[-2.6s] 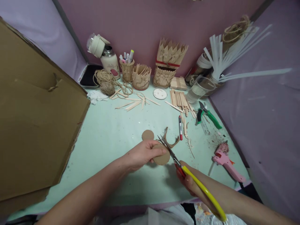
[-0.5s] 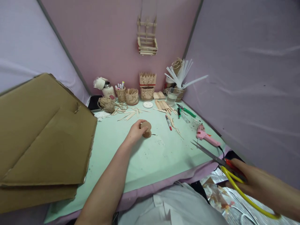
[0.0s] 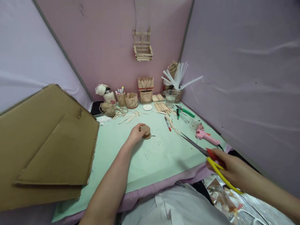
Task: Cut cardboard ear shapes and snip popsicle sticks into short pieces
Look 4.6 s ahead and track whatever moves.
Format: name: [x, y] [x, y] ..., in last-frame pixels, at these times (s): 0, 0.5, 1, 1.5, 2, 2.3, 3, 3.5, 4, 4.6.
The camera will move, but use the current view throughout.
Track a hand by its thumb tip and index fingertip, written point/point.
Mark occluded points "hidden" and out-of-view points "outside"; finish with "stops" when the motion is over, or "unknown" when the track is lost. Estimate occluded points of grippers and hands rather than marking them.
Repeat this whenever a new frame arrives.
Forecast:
yellow and red scissors: [208, 156] [154, 131] [167, 133] [164, 136] [181, 132] [146, 121] [144, 129] [144, 132] stops
round cardboard cutout: [145, 130] [142, 128] [144, 125] [138, 122] [139, 123] [133, 120] [130, 124] stops
left hand: [147, 131]/[146, 126] [141, 131]/[142, 123] [143, 127]/[142, 121] [139, 123]/[136, 119] [144, 124]/[139, 119] [137, 119]/[133, 118] [133, 122]/[132, 124] stops
right hand: [200, 158]/[204, 159] [154, 136]/[156, 132] [166, 138]/[167, 136] [165, 141]/[167, 142] [172, 138]/[174, 137] [143, 127]/[146, 125] [144, 140]/[144, 130] [144, 142]/[144, 133] [145, 143]/[147, 137] [147, 140]/[146, 137]

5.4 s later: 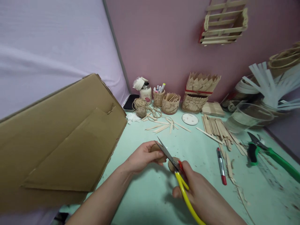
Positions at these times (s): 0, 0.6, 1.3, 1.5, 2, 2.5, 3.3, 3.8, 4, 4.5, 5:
yellow and red scissors: [177, 168] [178, 172] [183, 177] [186, 180] [187, 183] [190, 177] [186, 177] [185, 180] stops
round cardboard cutout: [158, 152] [156, 155] [164, 159] [166, 162] [164, 164] [161, 158] [164, 160] [164, 162] [164, 162] [165, 163] [164, 164]
left hand: [166, 154]/[164, 152] [165, 156]/[162, 155] [171, 159]/[170, 160] [172, 162]/[171, 163] [171, 164]/[169, 167] [169, 160]/[165, 162] [172, 165]/[170, 166] [172, 167]/[172, 167] [170, 160]/[169, 162] stops
right hand: [178, 189]/[174, 171] [176, 181]/[174, 176] [182, 195]/[185, 184] [189, 199]/[188, 190] [186, 197]/[189, 197] [186, 190]/[189, 187] [185, 197]/[186, 182] [185, 194]/[187, 190] [185, 191]/[189, 191] [187, 199]/[186, 183] [186, 193]/[189, 191]

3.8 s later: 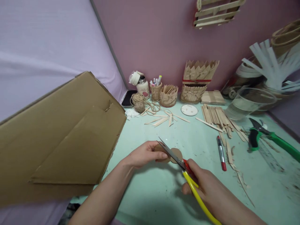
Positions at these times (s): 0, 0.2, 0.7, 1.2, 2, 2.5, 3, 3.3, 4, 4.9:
round cardboard cutout: [162, 153] [162, 152] [163, 153] [162, 155] [164, 151] [163, 153] [162, 151] [161, 151] [160, 147] [163, 150]
left hand: [169, 156]/[170, 157] [167, 150]/[167, 153] [168, 152]/[168, 154] [167, 152]/[166, 154] [171, 151]/[171, 151] [169, 151]/[169, 154] [168, 152]/[169, 155] [168, 151]/[165, 154] [168, 148]/[167, 147] [170, 152]/[169, 151]
right hand: [184, 181]/[186, 177] [184, 179]/[188, 178] [186, 185]/[185, 171] [185, 180]/[188, 178] [183, 181]/[187, 172] [184, 179]/[187, 177] [185, 181]/[187, 174] [185, 175]/[190, 175] [183, 177]/[185, 165] [186, 180]/[186, 173]

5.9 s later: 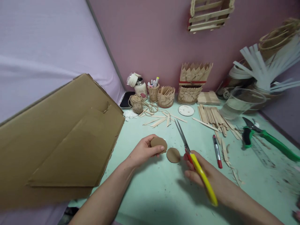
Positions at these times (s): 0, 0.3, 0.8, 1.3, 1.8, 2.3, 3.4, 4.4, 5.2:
yellow and red scissors: [189, 154] [191, 151] [185, 157] [182, 159] [183, 160] [184, 162] stops
left hand: [166, 147]/[162, 145] [166, 147]/[162, 144] [162, 140]/[163, 142] [163, 143]/[162, 144] [166, 146]/[166, 146] [168, 146]/[165, 148] [167, 147]/[165, 149] [165, 143]/[164, 146] [169, 153]/[167, 153]
right hand: [183, 168]/[186, 164] [183, 160]/[188, 165] [180, 166]/[184, 164] [178, 173]/[179, 161] [178, 174]/[180, 161] [180, 172]/[187, 168] [184, 175]/[186, 172] [180, 174]/[183, 167] [178, 173]/[183, 165]

